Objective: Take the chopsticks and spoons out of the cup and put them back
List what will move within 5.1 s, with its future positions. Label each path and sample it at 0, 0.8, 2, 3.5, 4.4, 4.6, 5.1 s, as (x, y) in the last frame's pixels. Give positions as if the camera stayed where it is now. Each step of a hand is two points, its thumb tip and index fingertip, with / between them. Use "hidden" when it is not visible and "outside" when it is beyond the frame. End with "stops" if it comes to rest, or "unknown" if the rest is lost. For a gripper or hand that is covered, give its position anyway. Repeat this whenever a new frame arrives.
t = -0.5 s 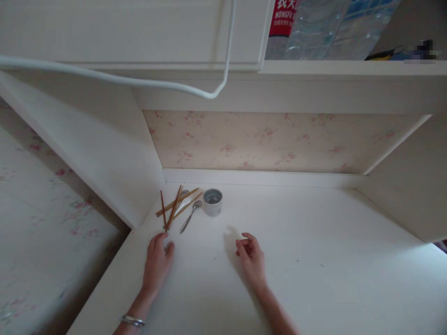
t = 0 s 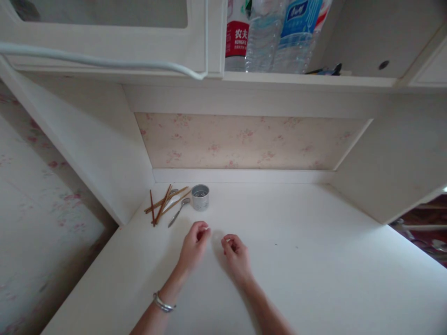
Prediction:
left hand: (209, 229)/(207, 229) (224, 241)/(218, 255) (224, 236)/(218, 248) (225, 235)/(219, 248) (225, 235)/(218, 248) (223, 234)/(216, 245) (189, 199)/(185, 190)
right hand: (224, 240)/(223, 242) (220, 243)/(218, 262) (220, 237)/(223, 256) (220, 238)/(222, 256) (220, 238)/(222, 257) (221, 238)/(224, 256) (221, 237)/(226, 254)

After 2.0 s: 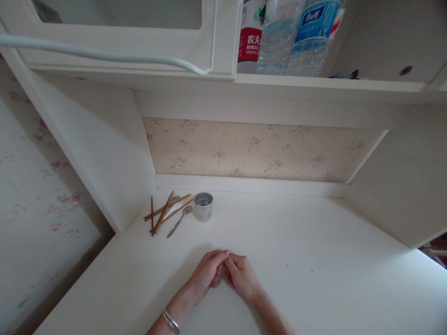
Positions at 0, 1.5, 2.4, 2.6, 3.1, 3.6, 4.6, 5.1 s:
brown wooden chopstick: (163, 213) (163, 213) (163, 213) (163, 213) hidden hidden (151, 255) (155, 253)
dark brown wooden chopstick: (152, 215) (152, 215) (152, 215) (152, 215) (152, 215) (145, 222) (132, 254) (132, 254)
metal spoon: (180, 221) (180, 221) (180, 221) (180, 221) (180, 221) (173, 237) (174, 254) (175, 266)
left hand: (228, 251)/(220, 265) (229, 251)/(221, 265) (229, 251)/(221, 265) (226, 249)/(219, 262) (190, 206)/(187, 197) (188, 218)/(186, 213) (192, 236)/(192, 230) (216, 264)/(219, 273)
right hand: (223, 252)/(226, 276) (224, 254)/(224, 276) (223, 254)/(224, 276) (224, 254)/(227, 275) (224, 252)/(229, 273) (223, 252)/(227, 273) (223, 253)/(227, 274) (202, 222)/(220, 204)

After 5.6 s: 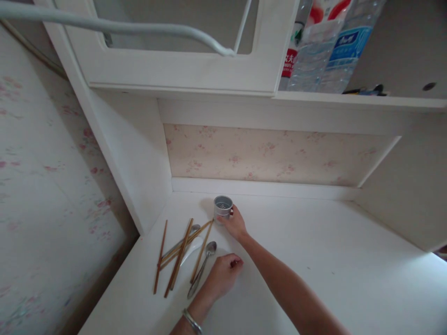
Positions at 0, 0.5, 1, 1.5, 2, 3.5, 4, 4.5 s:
perforated metal cup: (223, 208) (254, 238) (257, 252) stops
brown wooden chopstick: (182, 254) (182, 254) (182, 254) (182, 254) (180, 249) (253, 227) stops
wooden chopstick: (178, 260) (178, 260) (178, 260) (178, 260) (178, 260) (178, 260) (178, 260) (182, 250)
left hand: (242, 262)/(245, 269) (242, 264)/(245, 272) (240, 261)/(242, 268) (193, 235)/(186, 237) (193, 228)/(186, 232) (266, 262)/(246, 226) (272, 269)/(255, 235) (270, 271)/(254, 236)
right hand: (219, 217)/(228, 205) (249, 250)/(258, 233) (253, 267)/(261, 246) (254, 269)/(260, 245) (255, 271)/(261, 245) (255, 268)/(261, 244) (278, 263)/(284, 246) (186, 247)/(187, 243)

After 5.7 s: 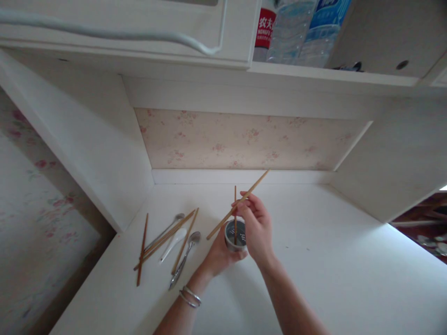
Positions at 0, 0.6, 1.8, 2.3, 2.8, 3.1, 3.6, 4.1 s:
dark brown wooden chopstick: (142, 249) (142, 249) (142, 249) (144, 251) (137, 245) (177, 205) (231, 205) (233, 213)
left hand: (248, 253)/(239, 225) (249, 253)/(237, 223) (249, 258)/(240, 227) (158, 228)/(155, 227) (145, 234)/(140, 239) (177, 202)/(174, 205) (232, 205)/(228, 205) (235, 219)/(232, 214)
right hand: (240, 204)/(241, 196) (242, 208)/(237, 212) (232, 250)/(237, 225) stops

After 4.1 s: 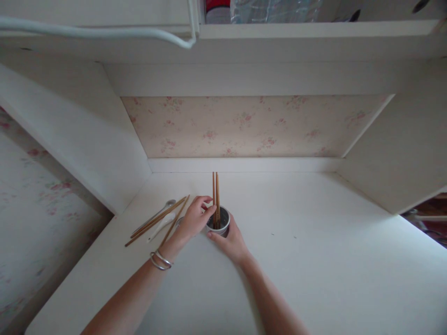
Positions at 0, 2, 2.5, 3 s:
perforated metal cup: (218, 222) (217, 222) (215, 222) (209, 222)
light wooden chopstick: (175, 221) hidden (178, 208) (205, 188)
left hand: (215, 205)/(214, 200) (223, 236)/(216, 212) (223, 236)/(217, 212) (219, 235)/(217, 211)

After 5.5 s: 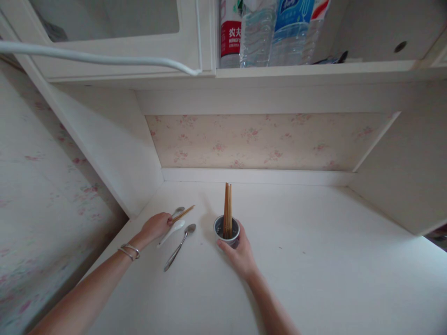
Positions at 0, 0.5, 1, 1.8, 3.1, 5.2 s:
light wooden chopstick: (170, 223) (168, 209) (211, 188) (222, 207) (222, 208) hidden
left hand: (174, 222)/(173, 226) (174, 207)/(173, 209) (214, 192)/(214, 191) (225, 210)/(223, 213) (224, 212)/(224, 212) unknown

